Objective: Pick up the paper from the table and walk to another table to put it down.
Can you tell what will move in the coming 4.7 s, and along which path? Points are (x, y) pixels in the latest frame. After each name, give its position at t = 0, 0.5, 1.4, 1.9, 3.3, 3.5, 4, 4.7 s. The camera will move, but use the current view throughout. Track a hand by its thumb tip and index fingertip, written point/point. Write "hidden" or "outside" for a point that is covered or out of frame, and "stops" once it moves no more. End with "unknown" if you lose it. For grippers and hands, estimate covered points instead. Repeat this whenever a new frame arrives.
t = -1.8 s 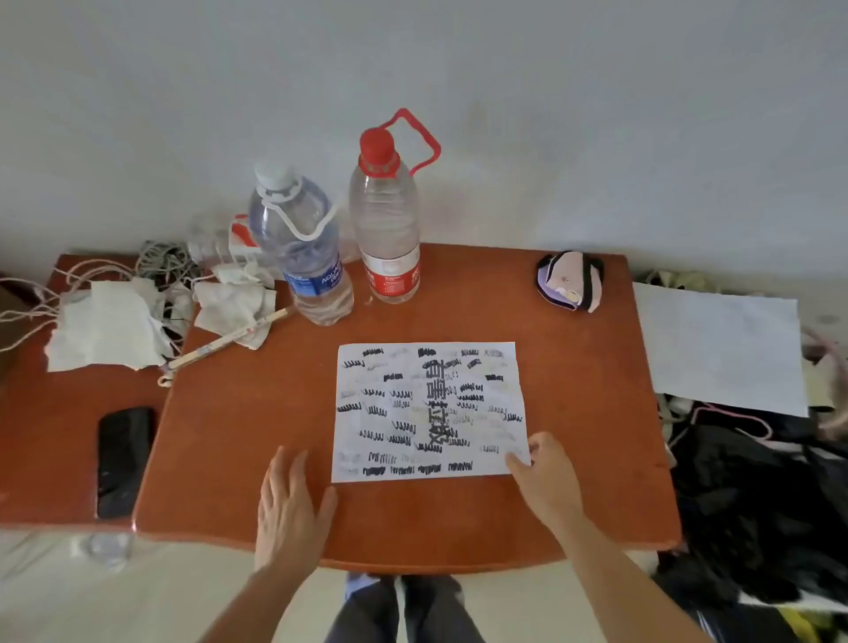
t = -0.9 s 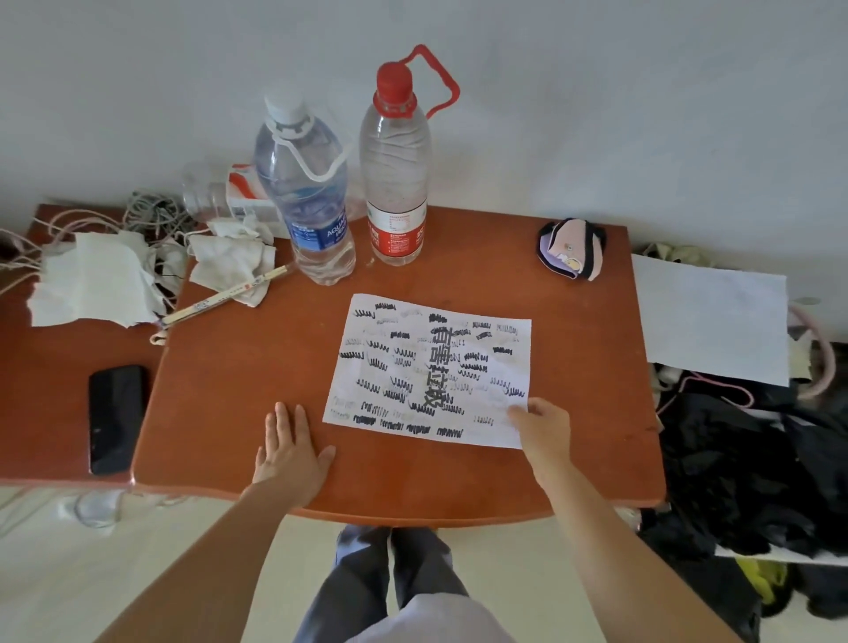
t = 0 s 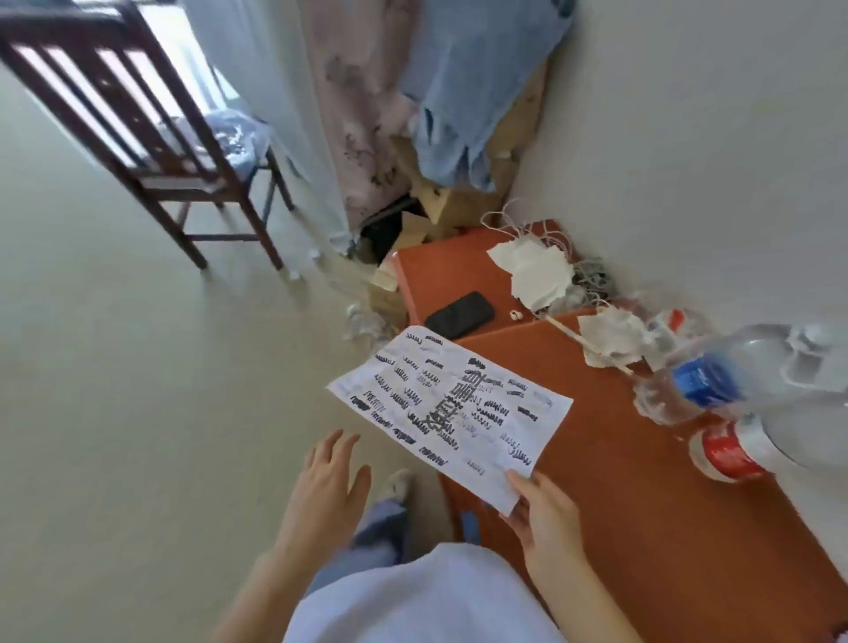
white scribbled paper sheet: (450, 411) (254, 485) outside outside outside outside outside outside
left hand: (369, 463)/(355, 441) (137, 636)/(123, 627) outside outside outside outside outside outside
right hand: (505, 477)/(507, 462) (297, 487)/(292, 486) outside outside outside outside outside outside

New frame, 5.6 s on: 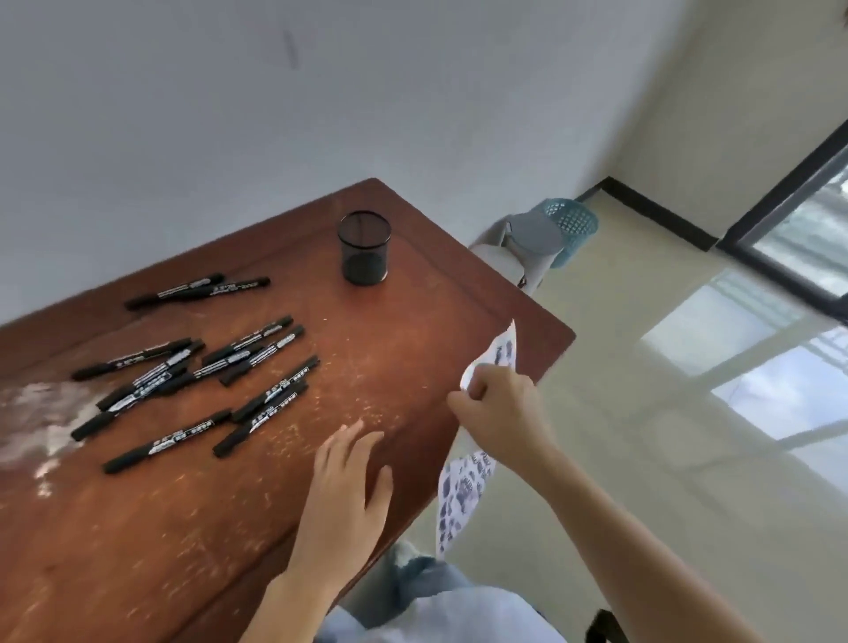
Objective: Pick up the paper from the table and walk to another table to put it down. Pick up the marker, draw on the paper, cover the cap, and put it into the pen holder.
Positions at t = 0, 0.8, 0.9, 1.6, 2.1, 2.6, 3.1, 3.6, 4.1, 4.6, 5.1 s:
white scribbled paper sheet: (472, 451) (340, 474) (351, 497) (363, 460) (359, 479) stops
black marker: (276, 388) (276, 388) (276, 388) (276, 388) (267, 398) (245, 429) (262, 399) (266, 390) (266, 427) (268, 423) (274, 413)
left hand: (389, 462)/(384, 428) (339, 508)/(331, 447) (353, 506)/(344, 444) (330, 524)/(309, 466) (318, 520)/(302, 461) (231, 470)/(205, 437) (244, 448)/(247, 474) (259, 506)/(232, 497) (268, 520)/(223, 524) (267, 518)/(222, 518) (268, 518)/(226, 516)
right hand: (465, 397)/(479, 407) (432, 417)/(434, 417) (429, 420)/(436, 418) (408, 390)/(417, 376) (279, 413)/(271, 406) (266, 433)/(266, 433) (230, 423)/(263, 429) (231, 420)/(239, 427) (235, 462)/(256, 461) (243, 455)/(261, 456) (253, 441)/(269, 444)

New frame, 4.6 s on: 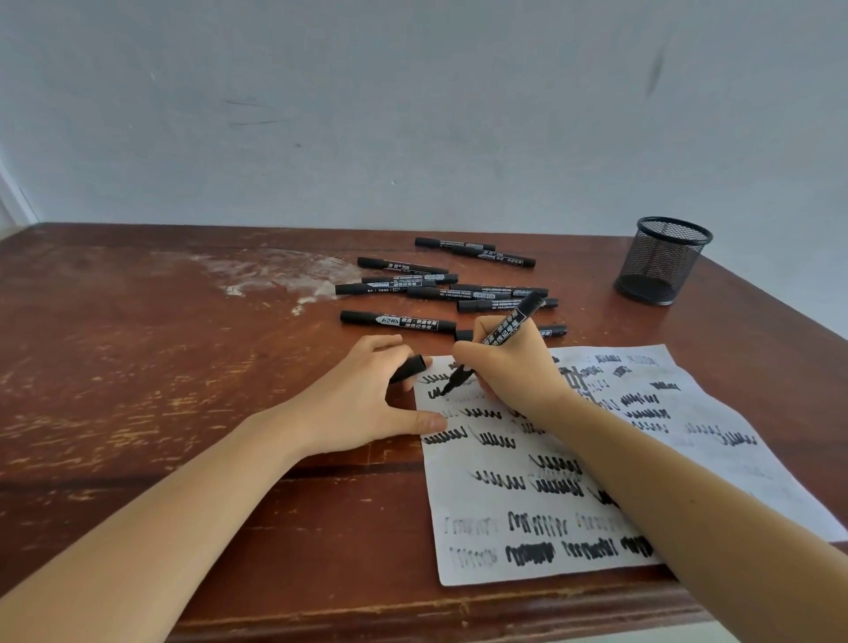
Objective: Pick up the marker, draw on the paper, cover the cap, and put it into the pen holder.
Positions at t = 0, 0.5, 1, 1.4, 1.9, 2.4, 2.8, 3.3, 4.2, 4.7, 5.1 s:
black marker: (494, 341) (503, 337) (516, 325) (510, 301) (471, 325) (475, 321) (474, 315) (516, 320) (665, 244) stops
left hand: (451, 424)/(405, 398) (453, 424)/(411, 395) (452, 422)/(413, 383) (421, 359)/(418, 371) (428, 360)/(434, 352) (410, 339)/(413, 327) (407, 325)/(416, 360) (476, 327)/(468, 299) (514, 359)/(452, 367) (500, 354)/(455, 364) (465, 338)/(460, 331)
right hand: (457, 352)/(476, 358) (472, 347)/(490, 351) (482, 333)/(497, 340) (484, 293)/(469, 313) (463, 311)/(460, 332) (470, 320)/(467, 317) (472, 294)/(459, 314) (512, 336)/(508, 336) (677, 228)/(671, 224) (549, 299)/(544, 301) (521, 331)/(521, 327)

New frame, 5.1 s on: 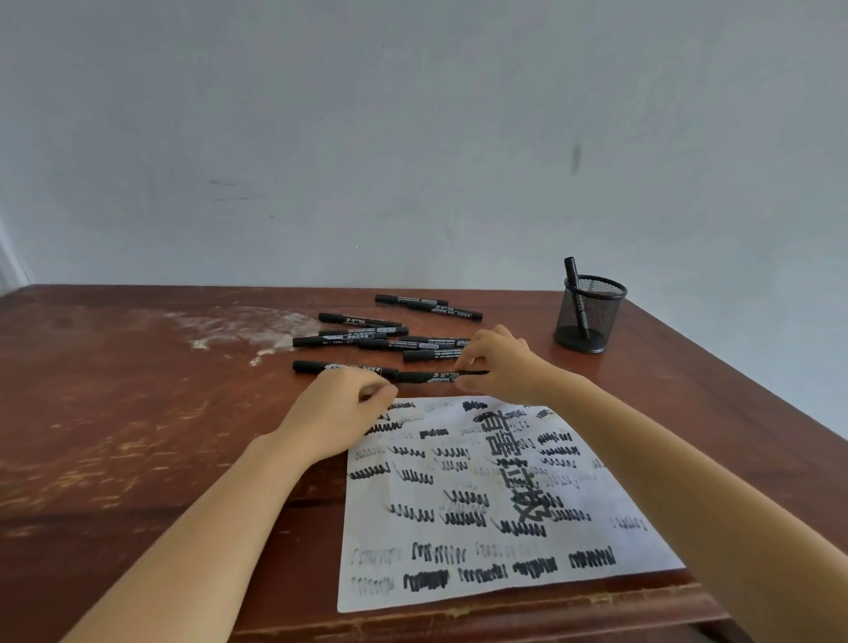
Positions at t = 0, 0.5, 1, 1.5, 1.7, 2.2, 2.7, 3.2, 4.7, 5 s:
black marker: (435, 377) (433, 342) (467, 342) (478, 342) (497, 327) (475, 370) (469, 376) (470, 375) (489, 364) (503, 348)
left hand: (396, 384)/(396, 378) (398, 345)/(396, 318) (418, 355)/(408, 374) (432, 349)/(421, 388) (417, 351)/(391, 379) (428, 433)/(397, 413) (427, 433)/(394, 410) (427, 433)/(394, 409) (426, 433)/(388, 418) (403, 381)/(377, 412)
right hand: (452, 378)/(455, 374) (443, 333)/(441, 339) (422, 341)/(438, 352) (429, 339)/(464, 349) (459, 331)/(473, 335) (432, 372)/(446, 382) (423, 380)/(438, 392) (432, 381)/(445, 392) (457, 373)/(469, 382) (461, 351)/(470, 362)

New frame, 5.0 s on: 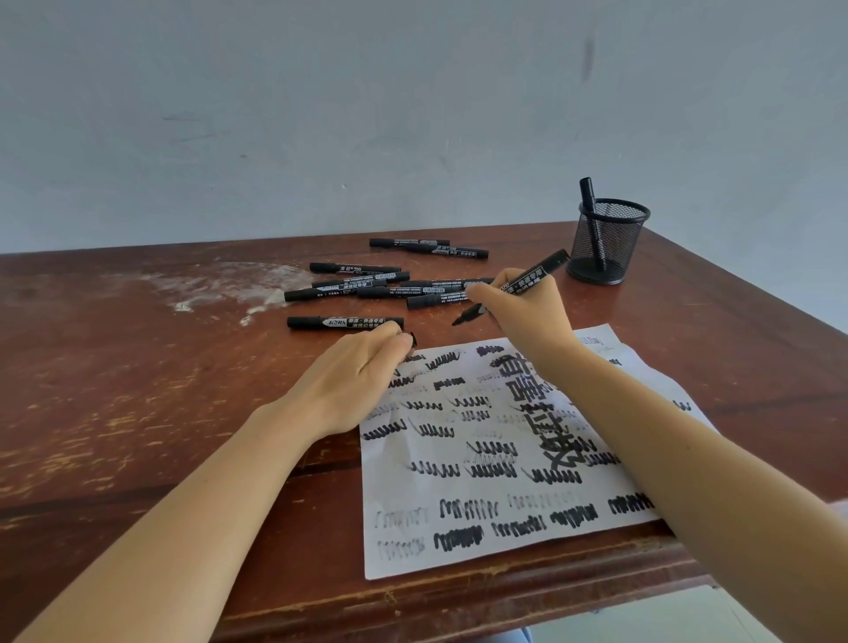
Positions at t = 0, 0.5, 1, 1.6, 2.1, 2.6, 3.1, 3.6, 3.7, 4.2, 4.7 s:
black marker: (511, 288) (491, 289) (456, 312) (458, 307) (455, 311) (436, 326) (573, 194) (617, 202) (615, 208) (607, 226) (601, 226)
left hand: (412, 329)/(385, 365) (420, 345)/(418, 343) (423, 346)/(420, 339) (400, 330)/(396, 312) (393, 311)/(395, 340) (399, 319)/(404, 323) (426, 352)/(430, 350) (423, 351)/(417, 326) stops
right hand: (473, 292)/(484, 303) (475, 285)/(470, 297) (447, 301)/(453, 317) (463, 318)/(470, 297) (463, 323)/(468, 304) (444, 335)/(431, 328) (575, 206)/(574, 202) (616, 204)/(613, 203) (615, 212)/(613, 214) (609, 195)/(607, 190) (478, 287)/(466, 287)

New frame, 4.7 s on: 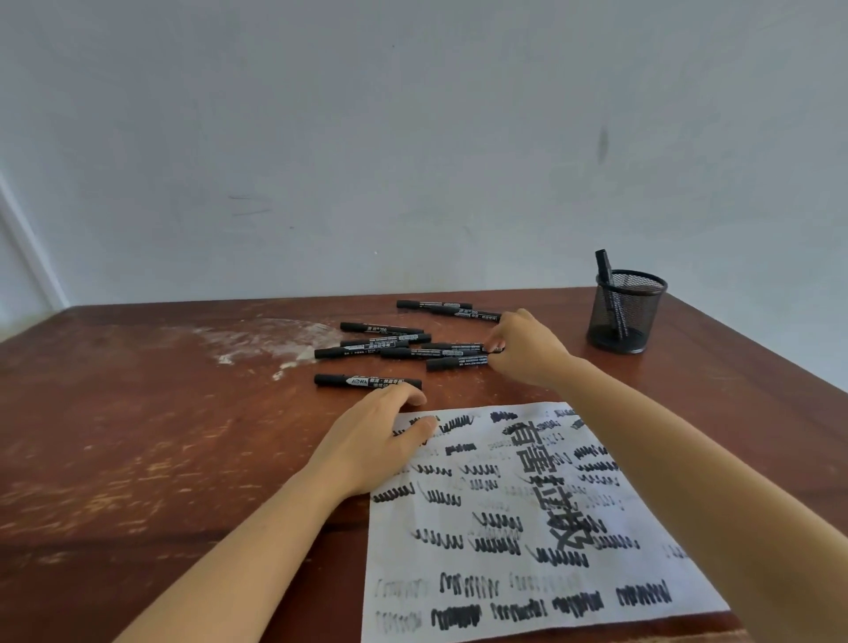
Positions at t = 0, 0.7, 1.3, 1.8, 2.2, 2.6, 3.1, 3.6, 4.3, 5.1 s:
black marker: (470, 361) (460, 361) (487, 378) (506, 369) (527, 358) (515, 383) (511, 385) (517, 382) (527, 376) (530, 360)
left hand: (436, 413)/(431, 392) (411, 385)/(397, 346) (451, 406)/(442, 384) (454, 375)/(442, 430) (424, 376)/(421, 412) (471, 451)/(431, 443) (469, 445)/(427, 441) (469, 445)/(427, 441) (469, 446)/(423, 444) (466, 432)/(426, 436)
right hand: (495, 351)/(484, 351) (465, 359)/(469, 365) (448, 365)/(483, 387) (459, 365)/(505, 379) (488, 351)/(499, 368) (480, 391)/(508, 397) (478, 392)/(504, 399) (487, 386)/(509, 395) (499, 387)/(523, 390) (489, 366)/(507, 376)

